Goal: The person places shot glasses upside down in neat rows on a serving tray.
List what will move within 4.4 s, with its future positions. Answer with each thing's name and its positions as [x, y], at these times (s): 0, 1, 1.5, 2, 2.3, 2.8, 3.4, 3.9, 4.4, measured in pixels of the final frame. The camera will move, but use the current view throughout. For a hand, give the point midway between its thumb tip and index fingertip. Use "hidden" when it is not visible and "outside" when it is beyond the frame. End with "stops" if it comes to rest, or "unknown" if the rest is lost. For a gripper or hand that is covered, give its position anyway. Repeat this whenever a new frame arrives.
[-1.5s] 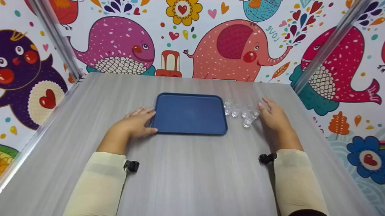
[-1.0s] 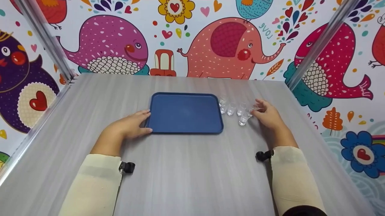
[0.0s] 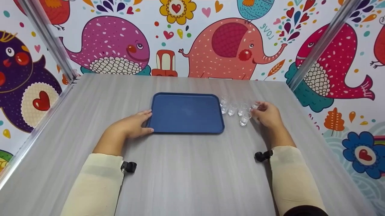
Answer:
clear shot glass: [254, 108] [230, 96] [205, 94] [182, 97] [170, 100] [163, 109] [164, 121] stops
right hand: [252, 110] [228, 99] [202, 101] [179, 103] [169, 107] [164, 113] [161, 121] [169, 112] [197, 107]

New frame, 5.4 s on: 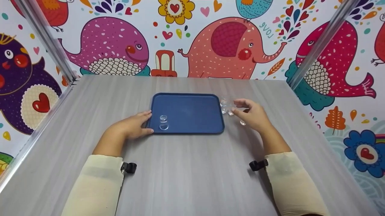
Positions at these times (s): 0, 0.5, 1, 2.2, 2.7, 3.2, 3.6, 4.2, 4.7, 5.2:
clear shot glass: [243, 122] [243, 122] [245, 119] [235, 111] [215, 105] [197, 103] [186, 101] [176, 105] [176, 113] [174, 121]
right hand: [232, 109] [245, 112] [243, 122] [232, 116] [212, 112] [195, 110] [184, 109] [177, 111] [174, 112] [172, 119]

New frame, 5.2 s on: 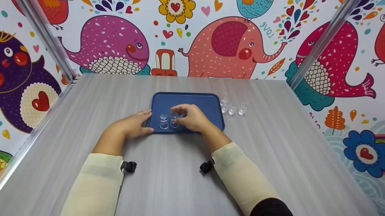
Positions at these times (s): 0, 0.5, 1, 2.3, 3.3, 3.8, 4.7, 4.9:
clear shot glass: [242, 110] [242, 110] [242, 110] [242, 110] [242, 109] [242, 108] [232, 97] [222, 97]
right hand: [172, 118] [174, 116] [201, 107] [240, 99] [240, 112] [241, 111] [231, 99] [220, 99]

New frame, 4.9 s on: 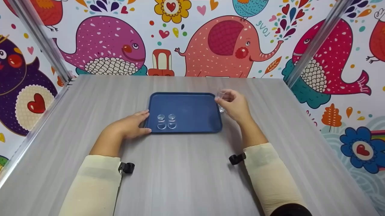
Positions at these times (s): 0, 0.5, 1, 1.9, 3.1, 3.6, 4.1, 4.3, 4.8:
clear shot glass: [219, 96] [191, 95] [184, 98] [182, 102] [183, 120] stops
right hand: [217, 98] [188, 100] [182, 102] [183, 102] [181, 118] [182, 115] [212, 105] [222, 101] [230, 99]

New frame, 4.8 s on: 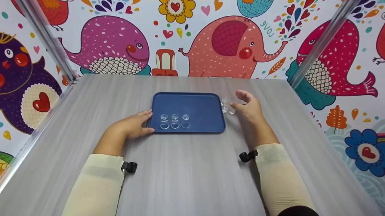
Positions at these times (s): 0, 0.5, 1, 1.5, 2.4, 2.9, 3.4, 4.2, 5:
clear shot glass: [232, 110] [233, 108] [233, 108] [236, 106] [223, 99] [204, 97] [196, 98] [197, 108] [196, 120]
right hand: [233, 100] [233, 109] [232, 112] [235, 107] [221, 103] [203, 104] [196, 105] [196, 106] [194, 120]

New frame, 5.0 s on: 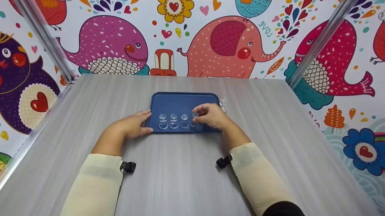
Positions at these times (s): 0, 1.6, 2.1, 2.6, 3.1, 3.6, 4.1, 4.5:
clear shot glass: [224, 108] [224, 108] [224, 108] [225, 107] [224, 106] [219, 103] [209, 101] [202, 102]
right hand: [193, 119] [227, 98] [226, 104] [223, 111] [224, 110] [218, 107] [208, 107] [202, 108]

